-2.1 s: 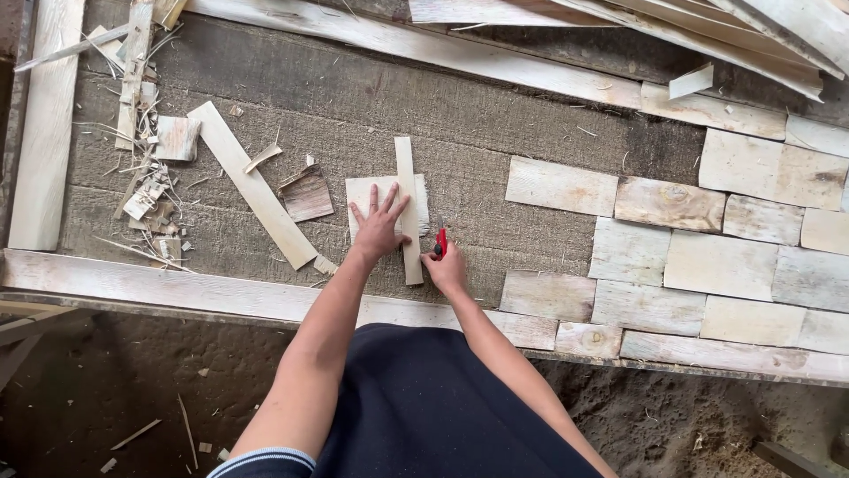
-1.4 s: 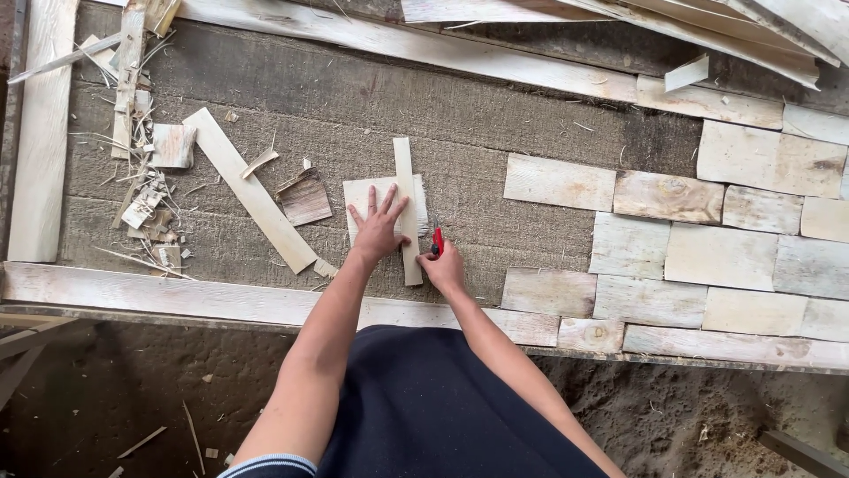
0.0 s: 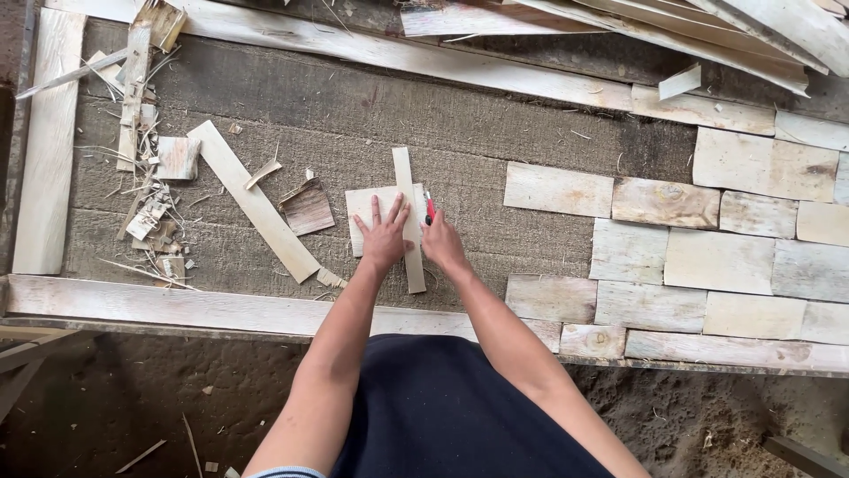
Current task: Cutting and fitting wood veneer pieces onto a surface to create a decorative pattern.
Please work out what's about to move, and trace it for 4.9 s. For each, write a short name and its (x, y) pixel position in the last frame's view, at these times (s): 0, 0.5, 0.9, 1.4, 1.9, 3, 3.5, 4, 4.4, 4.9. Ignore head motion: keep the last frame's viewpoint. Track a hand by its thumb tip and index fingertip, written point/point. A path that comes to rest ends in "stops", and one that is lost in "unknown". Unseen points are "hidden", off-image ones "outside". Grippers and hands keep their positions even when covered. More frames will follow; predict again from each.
red utility knife: (430, 210) (418, 201) (422, 247) (428, 233) (417, 197) (421, 261) (432, 216) (417, 195) (416, 205) (425, 261)
right hand: (424, 226)/(428, 226) (408, 220)/(420, 219) (414, 263)/(424, 265) (417, 245)/(431, 243) (407, 217)/(420, 212) (411, 279)/(423, 277) (425, 231)/(440, 223) (405, 212)/(418, 210) (409, 220)/(422, 216) (419, 276)/(427, 277)

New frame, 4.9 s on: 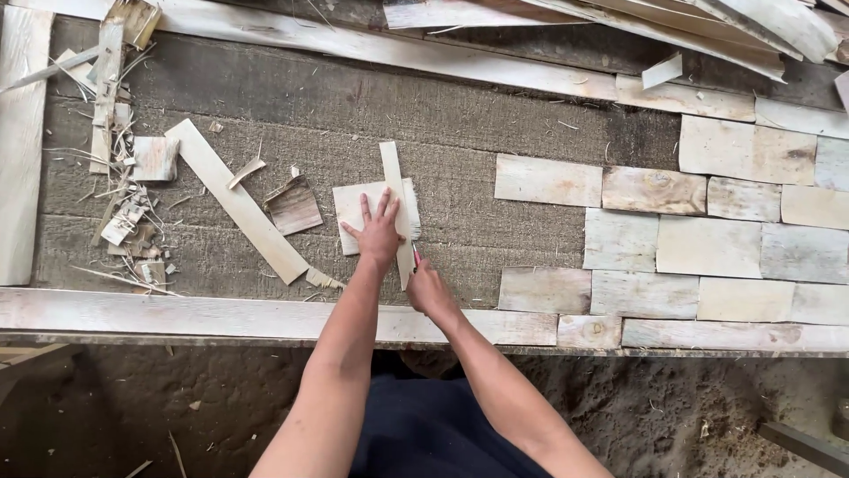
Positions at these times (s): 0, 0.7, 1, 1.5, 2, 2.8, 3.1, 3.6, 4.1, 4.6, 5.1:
red utility knife: (417, 259) (414, 194) (406, 187) (404, 189) (412, 228) (425, 254) (438, 255) (441, 247) (434, 281) stops
narrow wooden guide strip: (399, 216) (401, 217) (402, 218) (402, 221) (401, 217) (396, 213) (418, 206) (423, 196) (331, 204) stops
square pale veneer piece: (375, 215) (376, 216) (375, 216) (376, 219) (378, 218) (378, 214) (377, 211) (364, 209) (391, 229) (424, 248) (462, 263)
left hand: (404, 242)/(399, 202) (403, 242)/(399, 202) (402, 241)/(399, 202) (403, 242)/(398, 206) (399, 239)/(400, 203) (405, 239)/(398, 201) (386, 242)/(371, 188) (373, 258)/(345, 183) (395, 280)/(375, 200) (428, 203)/(410, 216) (478, 221)/(455, 235)
right hand: (411, 275)/(419, 275) (408, 208)/(417, 216) (398, 201)/(409, 208) (391, 208)/(405, 210) (407, 240)/(419, 239) (398, 278)/(428, 257) (413, 277)/(430, 271) (414, 264)/(432, 257) (427, 227)/(425, 229) (460, 245)/(455, 248) (501, 245)/(495, 252)

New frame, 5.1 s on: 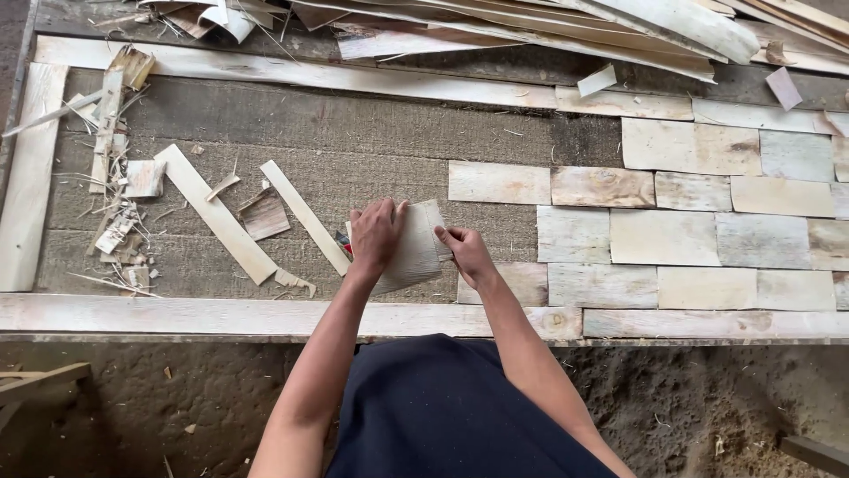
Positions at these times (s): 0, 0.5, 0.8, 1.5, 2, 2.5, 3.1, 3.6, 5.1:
red utility knife: (346, 246) (346, 246) (346, 246) (346, 246) (346, 246) (346, 246) (346, 246) (346, 246) (339, 186)
square pale veneer piece: (401, 246) (426, 250) (443, 263) (449, 278) (451, 272) (450, 276) (432, 287) (367, 244) (330, 206)
left hand: (408, 204)/(392, 220) (426, 207)/(414, 224) (459, 221)/(444, 235) (473, 222)/(460, 248) (470, 212)/(457, 237) (463, 210)/(456, 238) (439, 222)/(431, 251) (359, 248)/(352, 233) (342, 236)/(346, 199)
right hand: (436, 228)/(433, 236) (460, 228)/(452, 234) (483, 202)/(481, 237) (473, 213)/(483, 247) (485, 201)/(482, 238) (478, 214)/(467, 248) (449, 224)/(449, 268) (435, 191)/(419, 215) (355, 210)/(369, 218)

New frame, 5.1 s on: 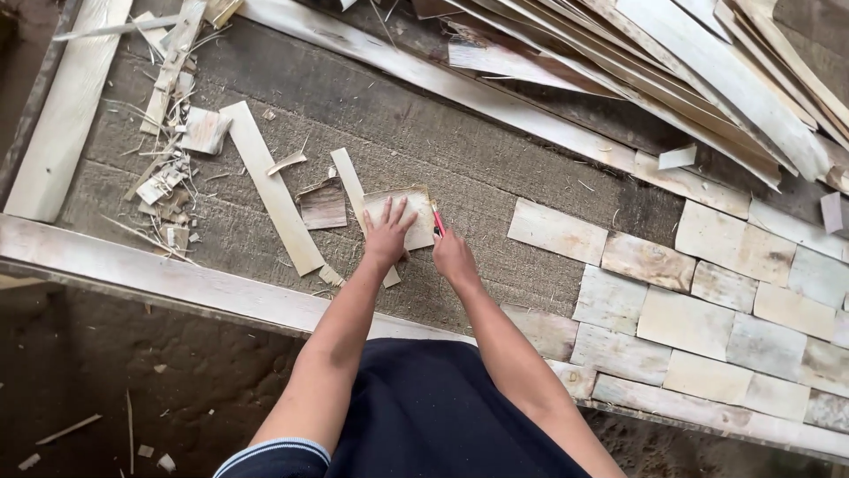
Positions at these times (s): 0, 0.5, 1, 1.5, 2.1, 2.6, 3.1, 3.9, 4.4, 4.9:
red utility knife: (438, 223) (437, 217) (436, 215) (440, 232) (446, 245) (450, 267) (439, 294) (444, 326) stops
square pale veneer piece: (399, 219) (400, 223) (400, 219) (401, 220) (403, 220) (405, 217) (410, 218) (459, 248) (462, 250) (444, 247)
left hand: (403, 253)/(417, 216) (407, 261)/(417, 217) (409, 260)/(417, 216) (409, 258)/(416, 216) (408, 255)/(417, 216) (408, 254)/(418, 213) (410, 256)/(410, 193) (451, 292)/(466, 217) (456, 299)/(475, 228) (439, 292)/(442, 221)
right hand: (433, 239)/(441, 247) (433, 235)/(439, 238) (430, 237)/(438, 242) (435, 251)/(442, 257) (439, 262)/(444, 271) (446, 281)/(450, 289) (437, 305)/(444, 297) (497, 232)/(490, 264) (509, 240)/(495, 263) (519, 230)/(494, 245)

